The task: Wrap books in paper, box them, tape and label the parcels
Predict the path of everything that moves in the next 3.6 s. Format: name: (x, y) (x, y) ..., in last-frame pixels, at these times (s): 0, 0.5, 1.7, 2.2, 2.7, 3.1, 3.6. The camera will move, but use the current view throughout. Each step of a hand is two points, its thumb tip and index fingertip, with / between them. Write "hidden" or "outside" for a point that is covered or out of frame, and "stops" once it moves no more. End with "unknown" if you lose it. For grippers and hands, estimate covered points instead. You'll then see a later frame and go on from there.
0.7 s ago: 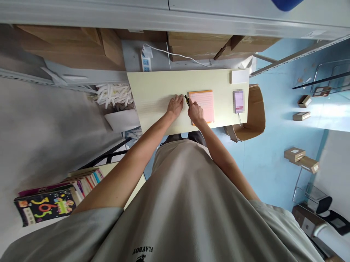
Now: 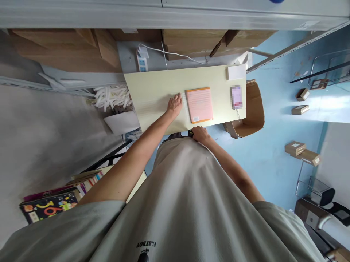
black and yellow utility knife: (190, 133) (206, 118) outside stops
pink book with orange edges: (200, 105) (200, 105) (200, 105) (199, 104) (205, 100) (227, 85) (208, 91)
white paper strip: hidden hidden hidden (184, 100) (188, 94) (192, 87) (188, 85)
left hand: (181, 106)/(183, 98) (182, 112)/(181, 97) (188, 93)/(184, 79) unknown
right hand: (196, 135)/(193, 133) (208, 122)/(204, 117) (211, 25)/(206, 21) (208, 105)/(209, 104) (207, 101)/(207, 99) (240, 90)/(227, 85) (220, 92)/(216, 84)

